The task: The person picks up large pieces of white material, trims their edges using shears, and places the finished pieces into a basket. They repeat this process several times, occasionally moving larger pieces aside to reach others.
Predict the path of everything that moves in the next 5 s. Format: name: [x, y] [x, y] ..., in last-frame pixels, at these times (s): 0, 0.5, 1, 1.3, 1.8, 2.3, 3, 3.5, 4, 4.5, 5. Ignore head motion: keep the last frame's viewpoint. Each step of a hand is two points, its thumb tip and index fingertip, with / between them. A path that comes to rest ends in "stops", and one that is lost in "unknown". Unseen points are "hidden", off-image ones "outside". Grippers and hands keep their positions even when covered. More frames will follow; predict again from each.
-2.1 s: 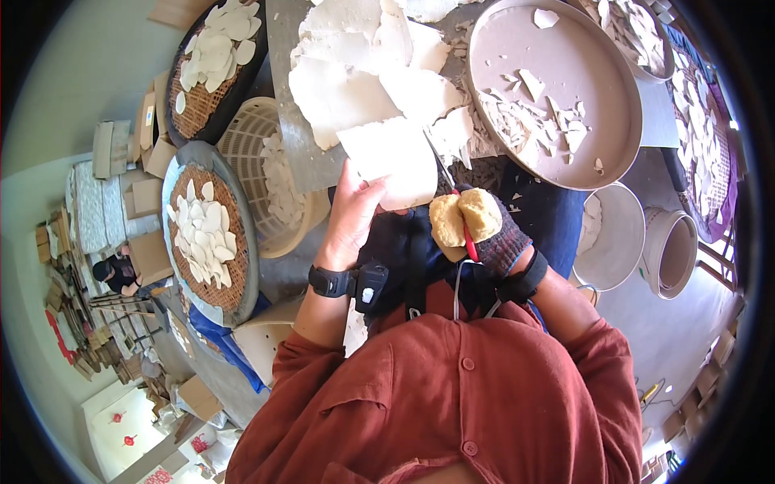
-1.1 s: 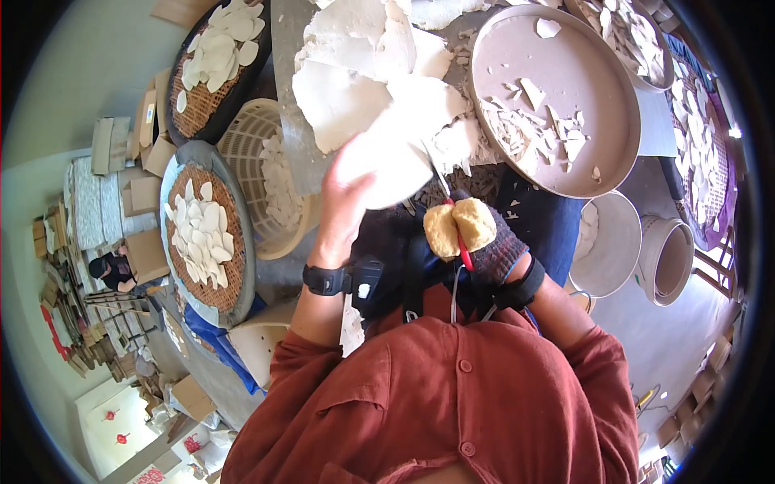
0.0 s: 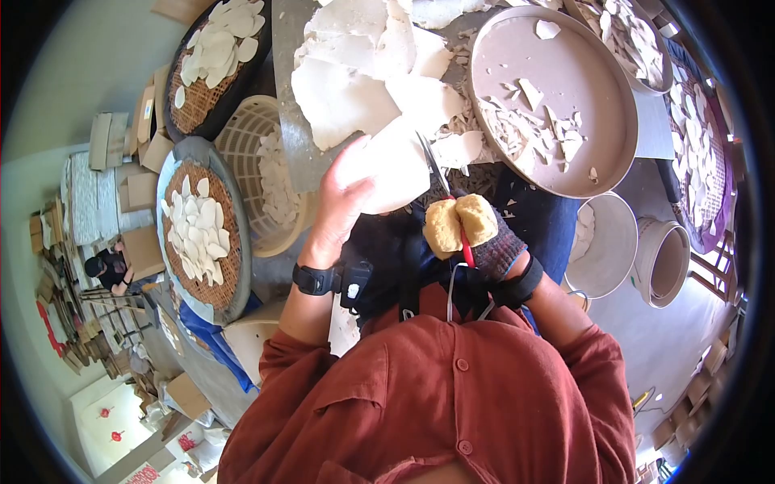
red shears with yellow padded handles: [453, 202] [450, 199] [437, 203] [449, 204] [464, 209] [454, 235] [473, 244] [503, 189] [516, 199] [517, 198] [541, 196]
squarish white slice: [387, 167] [371, 159] [360, 154] [370, 158] [389, 183] [221, 191] hidden hidden hidden hidden hidden
small white slice: [458, 149] [458, 149] [458, 149] [458, 149] [458, 149] [458, 149] [412, 105] [476, 147] [499, 126] [518, 135] [520, 170]
left hand: [377, 181]/[368, 141] [356, 161]/[319, 135] [350, 153]/[323, 128] [355, 152]/[334, 124] [376, 181]/[377, 147] [217, 208]/[223, 198] [401, 110]/[401, 102] [470, 154]/[460, 132] [492, 129]/[475, 101] [509, 137]/[495, 106] [508, 158]/[508, 136]
right hand: [443, 237]/[435, 219] [439, 227]/[434, 215] [433, 237]/[426, 225] [448, 224]/[439, 227] [477, 217]/[453, 221] [457, 270]/[453, 248] [458, 257]/[459, 236] [507, 197]/[490, 187] [498, 222]/[501, 204] [503, 212]/[497, 198] [530, 219]/[521, 207]

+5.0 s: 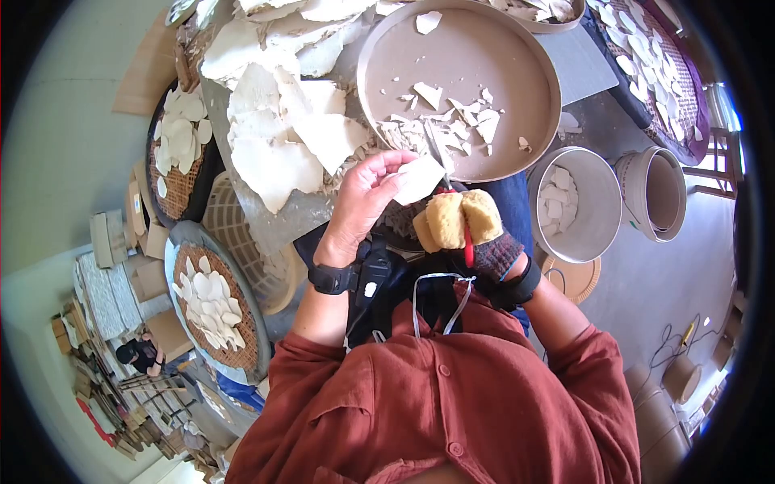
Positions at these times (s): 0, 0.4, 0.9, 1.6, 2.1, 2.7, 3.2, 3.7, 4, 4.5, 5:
red shears with yellow padded handles: [452, 194] [439, 205] [443, 207] [410, 236] [383, 244] [357, 275] [383, 251] [399, 241] [392, 234] [386, 240] [390, 243]
small white slice: [418, 179] [401, 156] [404, 160] hidden hidden hidden hidden hidden hidden hidden hidden
triangular white slice: [331, 138] [331, 138] [331, 138] [329, 138] [265, 239] [298, 400] hidden hidden hidden hidden hidden
large lobed white slice: [275, 169] [275, 169] [275, 169] [275, 169] [275, 169] [275, 169] [279, 164] [250, 190] [313, 217] [304, 204] [309, 202]
left hand: [405, 172]/[402, 150] [395, 157]/[383, 129] [399, 155]/[392, 132] [326, 168]/[333, 178] [270, 269]/[276, 263] [291, 384]/[295, 376] [273, 185]/[246, 180] [238, 225]/[234, 211] [287, 252]/[273, 234] [279, 228]/[250, 214] [283, 224]/[255, 209]
right hand: [448, 220]/[435, 211] [433, 224]/[422, 214] [442, 224]/[429, 219] [411, 258]/[407, 244] [403, 250]/[389, 265] [374, 279]/[370, 291] [389, 261]/[404, 284] [407, 248]/[393, 248] [398, 272]/[387, 252] [402, 246]/[385, 241] [393, 268]/[386, 257]

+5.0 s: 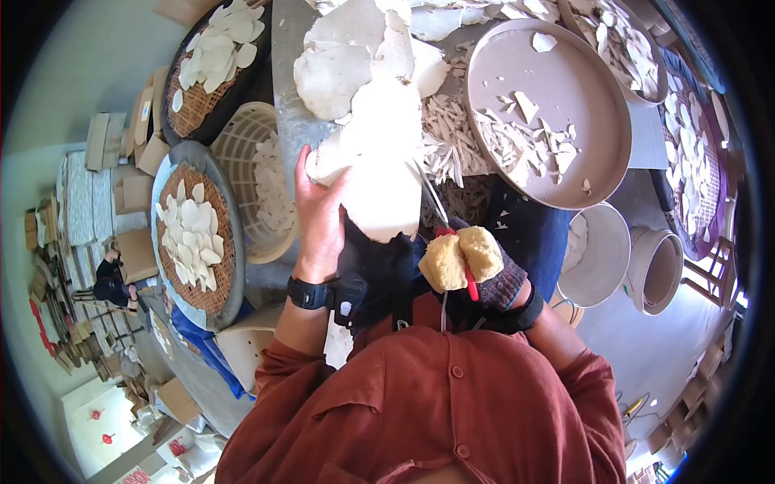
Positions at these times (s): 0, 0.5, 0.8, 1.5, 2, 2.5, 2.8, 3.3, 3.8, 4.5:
red shears with yellow padded handles: [449, 232] [448, 231] [464, 235] [462, 229] [448, 220] [453, 226] [452, 226] [447, 247] [443, 252] [454, 243]
large lobed white slice: [377, 161] [373, 157] [355, 141] [368, 174] [376, 144] [382, 141] [381, 141] [342, 219] [339, 213] [352, 179]
left hand: [348, 174]/[311, 147] [346, 170]/[321, 140] [313, 180]/[313, 165] [324, 163]/[325, 157] [384, 186]/[356, 156] [388, 188]/[359, 153] [384, 188]/[356, 154] [327, 183]/[323, 172] [334, 180]/[324, 179] [300, 193]/[303, 180]
right hand: [445, 259]/[439, 245] [443, 254]/[437, 243] [465, 259]/[456, 246] [467, 269]/[449, 243] [459, 234]/[438, 231] [455, 242]/[441, 231] [457, 246]/[442, 229] [457, 271]/[440, 259] [460, 276]/[441, 266] [405, 249]/[398, 236]

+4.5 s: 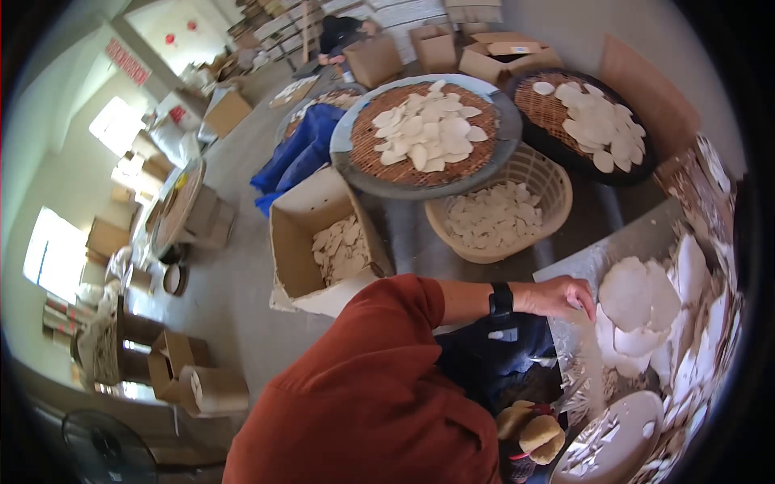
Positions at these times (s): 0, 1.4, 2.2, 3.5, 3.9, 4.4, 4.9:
red shears with yellow padded handles: [533, 426] [585, 377] [549, 465] [559, 426] [567, 432] [562, 423] [557, 423]
large lobed white slice: [589, 357] [521, 321] [607, 363] [596, 377] [602, 367] [609, 362] [608, 359]
left hand: [583, 324]/[588, 321] [489, 343]/[519, 319] [602, 387]/[606, 387] [586, 397]/[586, 402] [591, 388]/[594, 386] [600, 374]/[606, 353] [593, 379]/[604, 357]
right hand: [523, 392]/[528, 382] [533, 321]/[530, 315] [546, 473]/[545, 458] [544, 422]/[555, 413] [559, 436]/[562, 425] [545, 425]/[554, 414] [543, 424]/[550, 414]

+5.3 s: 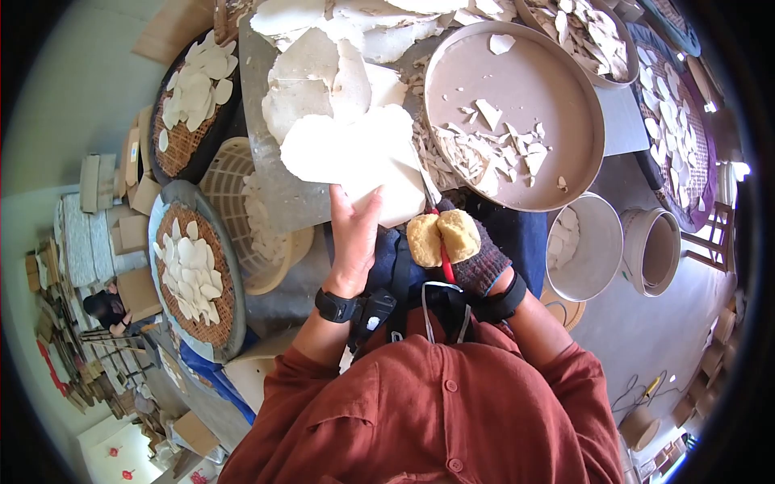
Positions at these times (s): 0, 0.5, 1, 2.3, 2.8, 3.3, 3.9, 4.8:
red shears with yellow padded handles: [436, 214] [437, 220] [440, 258] [460, 225] [452, 212] [444, 230] stops
large lobed white slice: [360, 157] [361, 163] [331, 213] [338, 157] [379, 196] [353, 183] [355, 181] [362, 180]
left hand: [380, 192]/[358, 164] [377, 197]/[371, 175] [341, 198]/[338, 185] [347, 202]/[347, 182] [381, 241]/[378, 213] [336, 211]/[320, 177] [335, 209]/[321, 171] [340, 207]/[329, 167]
right hand: [425, 245]/[417, 227] [430, 258]/[426, 231] [457, 265]/[435, 262] [472, 234]/[449, 235] [451, 228]/[439, 218] [438, 264]/[436, 236] [443, 257]/[433, 244] [448, 261]/[437, 248]

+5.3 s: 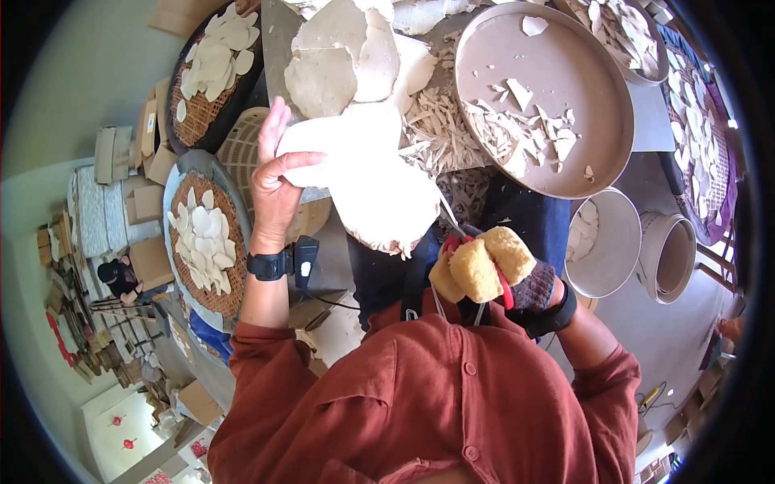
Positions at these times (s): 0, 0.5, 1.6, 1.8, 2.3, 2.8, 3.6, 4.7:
red shears with yellow padded handles: [465, 241] [468, 244] [479, 190] [482, 191] [486, 192] [469, 193] [463, 197] [467, 202]
large lobed white slice: [364, 173] [365, 172] [409, 188] [410, 192] [415, 188] [374, 162] [368, 163] [372, 128]
left hand: [324, 165]/[325, 160] [327, 168]/[327, 163] [366, 221]/[360, 195] [368, 224]/[363, 197] [373, 222]/[368, 193] [349, 190]/[302, 167] [352, 178]/[309, 148] [414, 146]/[414, 135]
right hand: [480, 260]/[457, 251] [469, 284]/[452, 265] [487, 203]/[471, 193] [491, 203]/[475, 192] [494, 202]/[476, 190] [464, 215]/[446, 211] [454, 221]/[443, 212] [453, 239]/[458, 209]

